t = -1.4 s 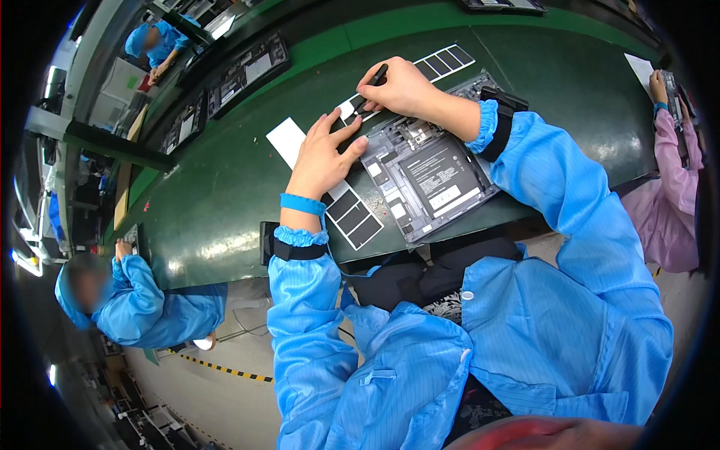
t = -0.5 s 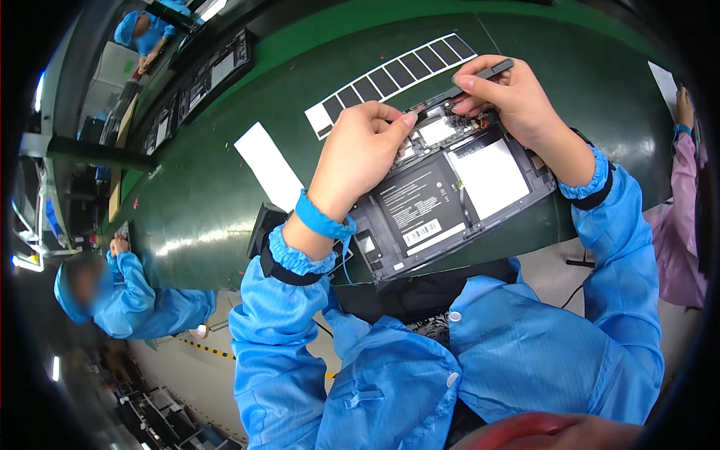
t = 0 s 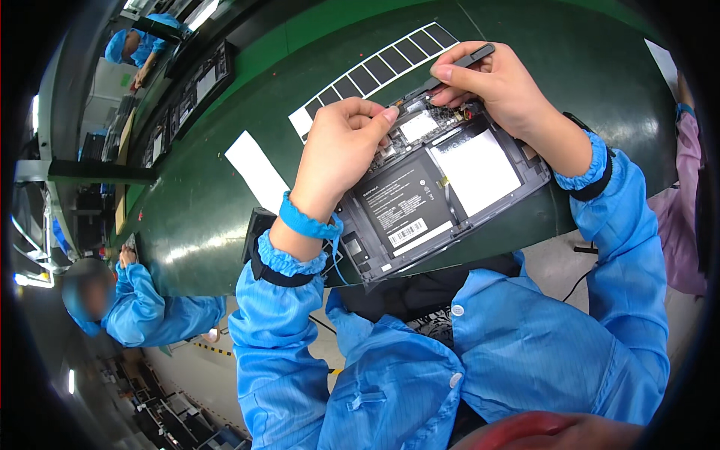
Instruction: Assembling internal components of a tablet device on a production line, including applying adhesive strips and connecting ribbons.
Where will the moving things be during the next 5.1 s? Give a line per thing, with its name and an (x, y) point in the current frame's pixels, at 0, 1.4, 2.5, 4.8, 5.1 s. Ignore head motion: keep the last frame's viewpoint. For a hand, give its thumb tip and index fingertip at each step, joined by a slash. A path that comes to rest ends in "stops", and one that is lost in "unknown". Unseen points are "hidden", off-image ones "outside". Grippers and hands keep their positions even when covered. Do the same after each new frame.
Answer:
black tweezers: (452, 70) (479, 53) (440, 107) (407, 104) (409, 100)
left hand: (393, 111)/(385, 122) (401, 113)/(367, 132) (311, 238)/(301, 223) (392, 232)/(378, 191) (392, 225)/(375, 187)
right hand: (440, 70)/(432, 69) (448, 52)/(441, 51) (430, 114)/(417, 103) (397, 103)/(387, 103) (396, 100)/(388, 97)

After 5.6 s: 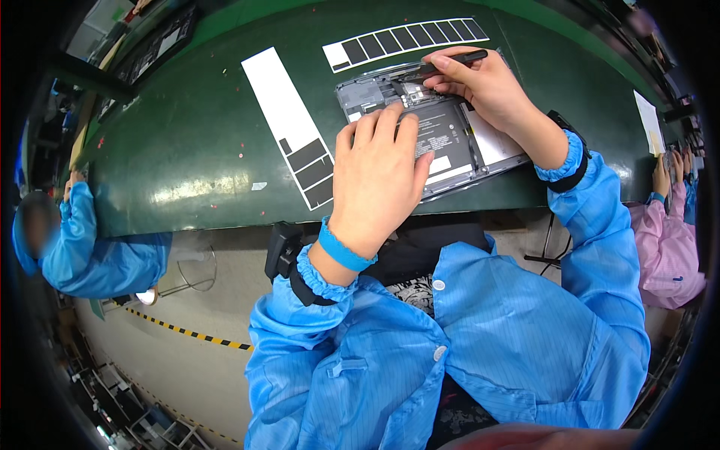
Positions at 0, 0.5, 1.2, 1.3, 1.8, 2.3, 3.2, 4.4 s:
black tweezers: (448, 64) (443, 68) (427, 48) (358, 70) (300, 103) (521, 45) (516, 67) (553, 62)
small black adhesive strip: (286, 146) (286, 146) (286, 146) (286, 146) (286, 142) (354, 110) (482, 70) hidden
left hand: (426, 155)/(413, 116) (441, 144)/(421, 95) (400, 133)/(388, 98) (325, 148)/(315, 127) (312, 151)/(272, 119) (413, 124)/(397, 85) (488, 150)/(498, 126) (493, 132)/(497, 84)
right hand: (437, 59)/(425, 58) (434, 63)/(424, 58) (413, 39)/(406, 46) (341, 77)/(346, 77) (290, 113)/(296, 106) (507, 40)/(495, 37) (507, 62)/(496, 64) (537, 45)/(522, 44)

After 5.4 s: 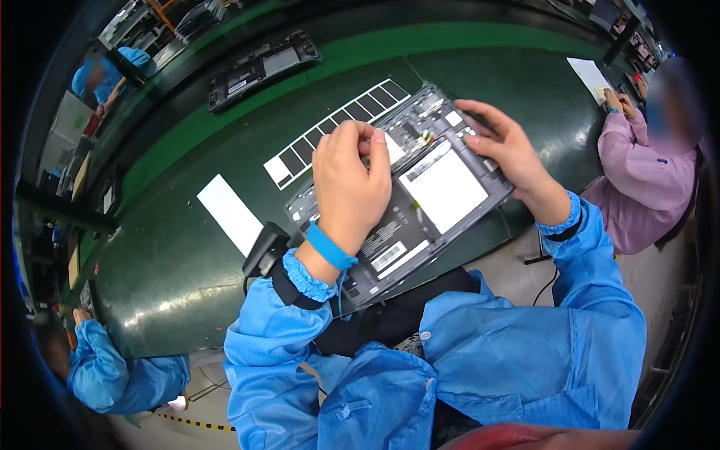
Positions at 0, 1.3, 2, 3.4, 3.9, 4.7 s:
open tablet chassis: (403, 193) (247, 48) hidden hidden hidden hidden
open tablet chassis: (262, 70) (248, 77) (440, 158) (410, 200) stops
left hand: (379, 136)/(373, 143) (422, 180)/(416, 171) (483, 298)/(471, 297) (297, 189)/(286, 161) stops
right hand: (467, 139)/(456, 104) (283, 41)/(286, 32) (506, 104)/(493, 84) (297, 137)/(304, 138) (295, 136)/(302, 138) (291, 135)/(292, 133)

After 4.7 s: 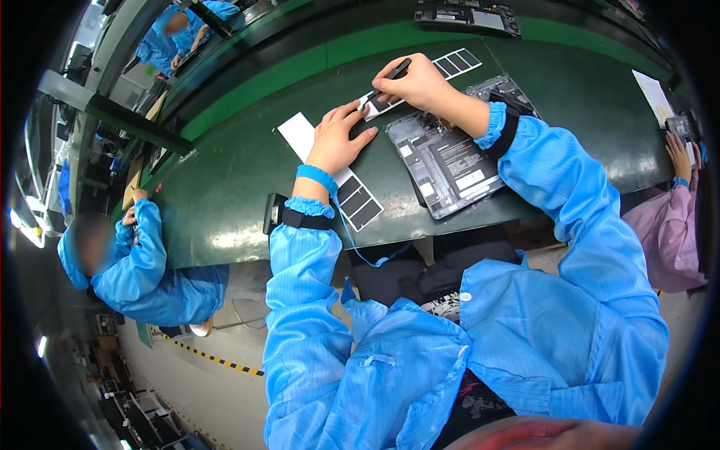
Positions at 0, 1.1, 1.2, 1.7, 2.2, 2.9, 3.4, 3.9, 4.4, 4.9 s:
black tweezers: (386, 83) (494, 73) (494, 73) (492, 76) (489, 78) (487, 77) (485, 77) (373, 143) stops
small black adhesive strip: (364, 110) (464, 92) (465, 92) (466, 93) (466, 94) (459, 97) hidden hidden hidden hidden
left hand: (371, 131)/(366, 108) (454, 101)/(444, 114) (454, 101)/(444, 115) (455, 98)/(441, 113) (452, 100)/(435, 113) (454, 105)/(423, 116) (333, 200)/(324, 192) (372, 194)/(347, 177) unknown
right hand: (377, 83)/(378, 83) (483, 73)/(481, 77) (482, 73)/(481, 76) (481, 75)/(482, 79) (479, 77)/(478, 81) (485, 62)/(483, 68) (476, 72)/(466, 71) (362, 148)/(369, 146) stops

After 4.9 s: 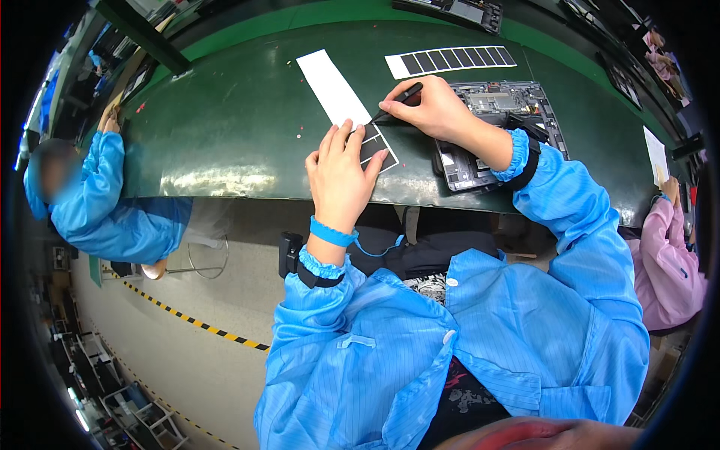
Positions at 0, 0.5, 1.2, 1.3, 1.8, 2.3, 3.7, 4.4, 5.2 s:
black tweezers: (395, 103) (404, 88) (503, 84) (502, 86) (503, 84) (502, 84) (498, 82) (397, 112) (400, 109)
small black adhesive strip: (367, 128) (369, 123) (463, 103) (462, 103) (463, 101) (462, 100) (452, 101) hidden hidden
left hand: (380, 153)/(358, 128) (379, 152)/(360, 127) (471, 157)/(472, 127) (470, 158)/(472, 127) (468, 160)/(471, 127) (476, 163)/(477, 126) (480, 163)/(479, 118) (378, 165)/(359, 134) (379, 164)/(358, 135)
right hand: (385, 107)/(388, 103) (391, 92)/(387, 89) (495, 81)/(485, 81) (493, 83)/(484, 83) (493, 82)/(486, 80) (493, 80)/(485, 78) (490, 80)/(481, 77) (384, 114)/(389, 117) (388, 109)/(386, 111)

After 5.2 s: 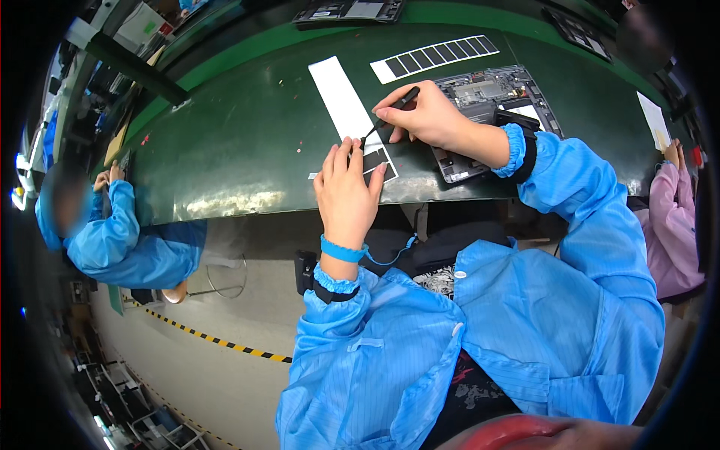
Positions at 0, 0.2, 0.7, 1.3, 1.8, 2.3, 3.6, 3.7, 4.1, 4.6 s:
black tweezers: (391, 111) (441, 81) (536, 64) (532, 71) (532, 72) (538, 65) hidden hidden (520, 10) hidden
open tablet chassis: (578, 34) (578, 34) (578, 34) (578, 34) (578, 34) (578, 34) (578, 34) (553, 3) (552, 6) (554, 28)
small black adhesive strip: (362, 143) (399, 112) (503, 74) (504, 89) (504, 86) hidden hidden hidden hidden hidden
left hand: (379, 167)/(356, 142) (373, 166)/(352, 142) (521, 130)/(519, 93) (524, 145)/(531, 112) (525, 144)/(530, 109) (525, 149)/(523, 96) (416, 171)/(403, 140) (413, 171)/(401, 140) (418, 169)/(408, 140) (420, 161)/(408, 134)
right hand: (380, 114)/(379, 115) (434, 78)/(427, 79) (533, 58)/(525, 60) (527, 67)/(520, 69) (527, 68)/(520, 70) (535, 54)/(521, 55) (498, 5)/outside (513, 14)/(529, 6) (528, 21)/(531, 15) (580, 70)/(574, 52)

